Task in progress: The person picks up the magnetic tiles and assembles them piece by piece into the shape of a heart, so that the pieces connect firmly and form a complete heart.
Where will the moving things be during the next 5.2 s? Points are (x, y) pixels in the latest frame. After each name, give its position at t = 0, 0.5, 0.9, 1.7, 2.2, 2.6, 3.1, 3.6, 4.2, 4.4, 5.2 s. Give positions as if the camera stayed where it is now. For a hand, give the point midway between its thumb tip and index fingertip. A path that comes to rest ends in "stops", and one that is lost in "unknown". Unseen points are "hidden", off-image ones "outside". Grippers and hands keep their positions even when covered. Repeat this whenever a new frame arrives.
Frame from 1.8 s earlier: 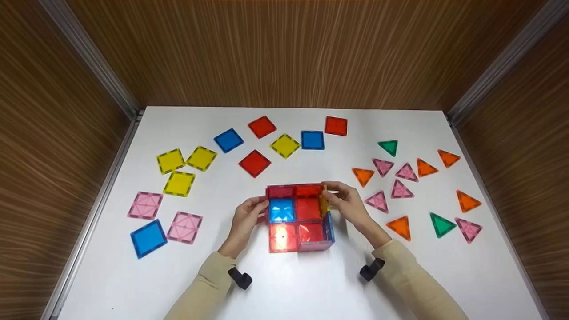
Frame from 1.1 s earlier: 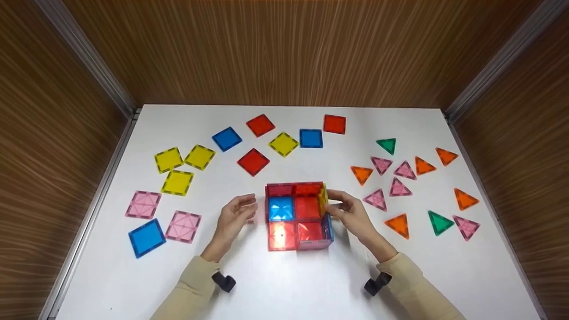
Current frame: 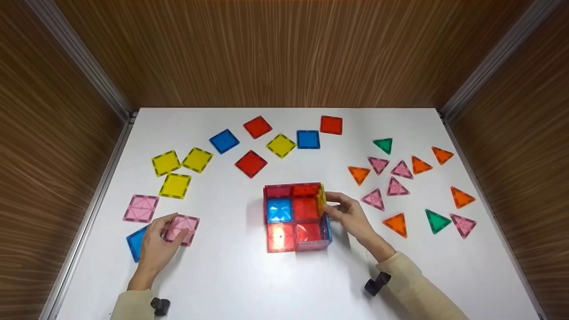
pink square tile: (181, 230) (182, 229) (190, 225) (243, 228) (262, 233) (266, 234) (265, 234) (260, 218) (260, 212) (259, 212) (270, 190)
left hand: (188, 220) (194, 225) (201, 220) (250, 225) (264, 227) (271, 223) (271, 226) (264, 211) (257, 216) (258, 211) (264, 183)
right hand: (327, 199) (328, 199) (328, 198) (328, 199) (328, 199) (327, 196) (321, 179) (327, 189) (328, 186) (328, 191) (325, 219)

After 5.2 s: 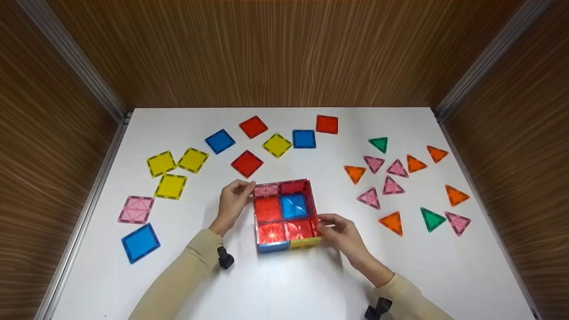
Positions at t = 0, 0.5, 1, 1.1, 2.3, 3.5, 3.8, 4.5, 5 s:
blue square tile: (140, 243) (140, 243) (140, 243) (140, 243) (179, 228) (250, 208) (251, 206) (249, 202) (250, 201)
left hand: (260, 183) (229, 201) (174, 225) (168, 228) (194, 223) (256, 194) (258, 196) (255, 191) (203, 186)
right hand: (322, 219) (320, 198) (318, 200) stops

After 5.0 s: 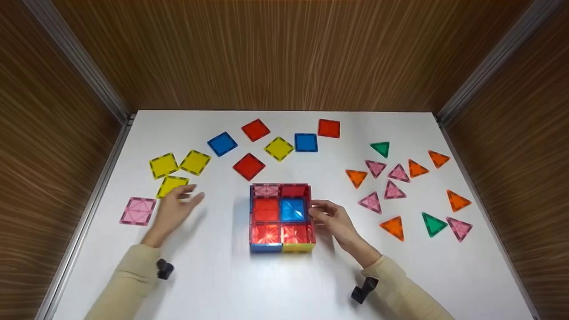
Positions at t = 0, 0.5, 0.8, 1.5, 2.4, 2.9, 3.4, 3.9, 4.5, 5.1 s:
pink square tile: (138, 212) (139, 209) (139, 210) (152, 193) (252, 192) (265, 198) stops
yellow square tile: (172, 187) (172, 187) (172, 187) (172, 187) (172, 187) (172, 187) (172, 187) (172, 187) (172, 187) (190, 184)
left hand: (205, 189) (153, 202) (149, 210) (161, 194) (260, 194) (272, 202) (269, 197) (221, 178) (179, 183) (197, 185)

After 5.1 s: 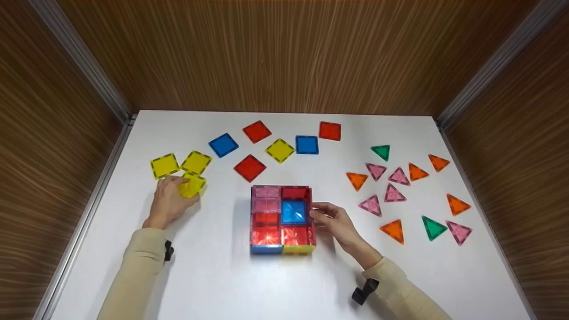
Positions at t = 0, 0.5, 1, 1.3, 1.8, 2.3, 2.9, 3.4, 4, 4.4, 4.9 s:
yellow square tile: (191, 185) (246, 179) (292, 195) (298, 200) stops
yellow square tile: (164, 165) (164, 165) (164, 165) (164, 165) (164, 165) (164, 165) (164, 165) (165, 176) (169, 182) (173, 184) (200, 182)
left hand: (198, 186) (255, 182) (298, 199) (305, 204) (300, 202) (242, 175) (186, 171) (185, 185) (184, 181) (182, 183) (211, 183)

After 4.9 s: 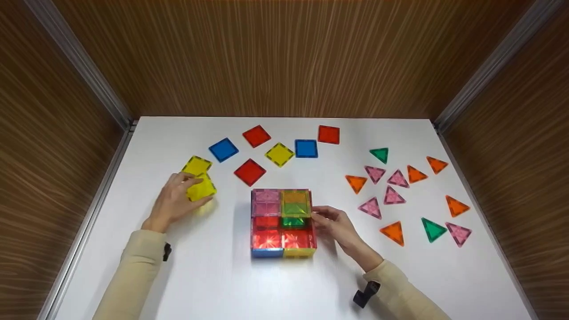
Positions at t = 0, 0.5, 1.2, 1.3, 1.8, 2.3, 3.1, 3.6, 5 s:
yellow square tile: (200, 187) (250, 208) (267, 233) stops
yellow square tile: (196, 166) (196, 166) (196, 166) (196, 166) (196, 166) (197, 167) (203, 167) (244, 178) (298, 233)
left hand: (211, 187) (263, 210) (280, 235) (280, 237) (246, 192) (203, 167) (211, 167) (254, 181) (282, 208)

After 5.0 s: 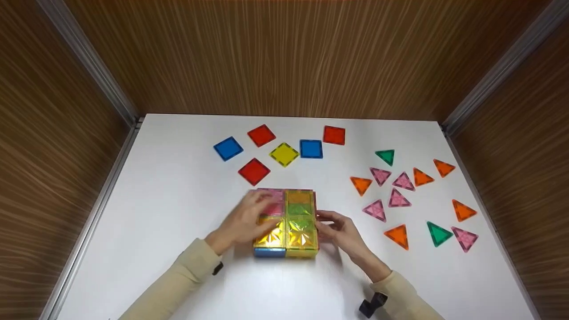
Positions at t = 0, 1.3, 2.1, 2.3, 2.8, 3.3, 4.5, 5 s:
multicolored magnetic tile box: (285, 223) (229, 212) (204, 203) (203, 201) (186, 196) (174, 192) (164, 187) (163, 187)
pink square tile: (271, 202) (216, 190) (188, 181) (187, 181) (171, 174) (159, 172) (151, 167) (150, 167)
yellow square tile: (300, 204) (246, 192) (217, 183) (217, 183) (200, 177) (188, 173) (179, 168) (179, 167)
yellow square tile: (269, 233) (212, 219) (184, 208) (183, 208) (165, 199) (152, 197) (142, 192) (140, 192)
yellow square tile: (301, 234) (243, 220) (212, 210) (212, 209) (192, 202) (181, 197) (172, 193) (171, 193)
left hand: (285, 209) (213, 195) (190, 193) (204, 205) (185, 200) (178, 196) (186, 196) (185, 196)
right hand: (319, 216) (262, 212) (231, 206) (229, 212) (211, 207) (218, 204) (368, 186) (355, 193)

